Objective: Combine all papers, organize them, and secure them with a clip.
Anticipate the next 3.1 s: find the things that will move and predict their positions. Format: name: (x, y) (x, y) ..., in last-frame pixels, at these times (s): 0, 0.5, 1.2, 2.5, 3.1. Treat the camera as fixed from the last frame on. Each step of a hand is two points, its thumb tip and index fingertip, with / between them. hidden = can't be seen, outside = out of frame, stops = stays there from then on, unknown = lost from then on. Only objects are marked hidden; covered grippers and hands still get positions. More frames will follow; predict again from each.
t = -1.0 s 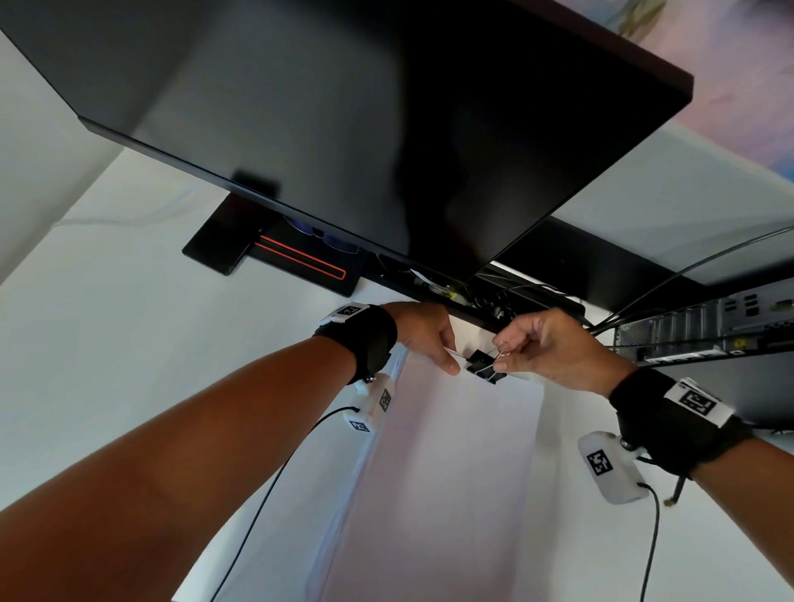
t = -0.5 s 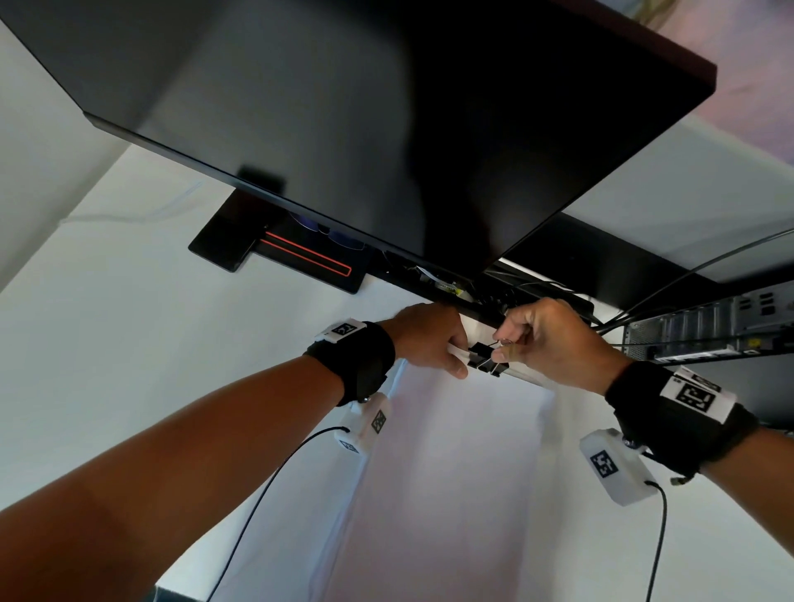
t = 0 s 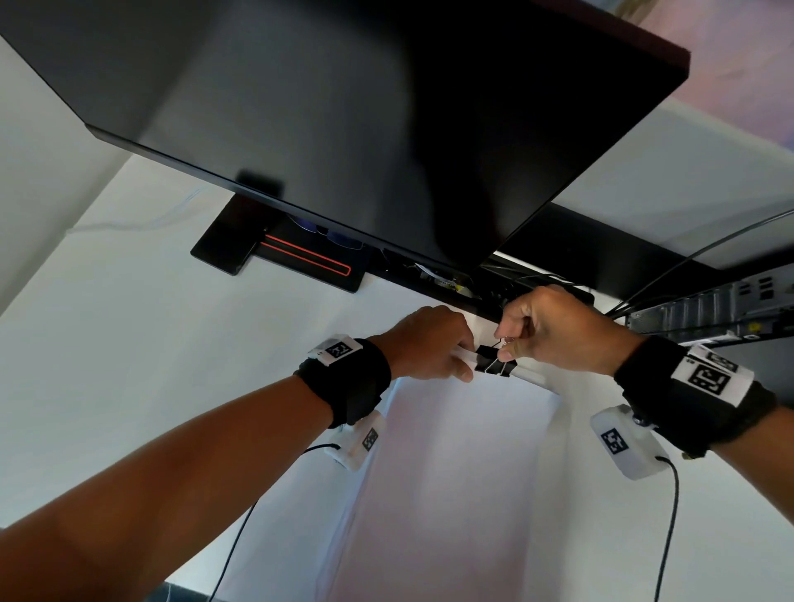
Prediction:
stack of white papers: (449, 487) (446, 484) (457, 455) (440, 452) (440, 452)
left hand: (469, 371)/(465, 350) (468, 369)/(463, 349) (465, 337)/(449, 317) (331, 479)/(326, 497) (308, 509)/(308, 527)
right hand: (495, 358)/(497, 343) (497, 359)/(496, 344) (525, 354)/(530, 349) (491, 576)/(504, 546) (496, 601)/(504, 570)

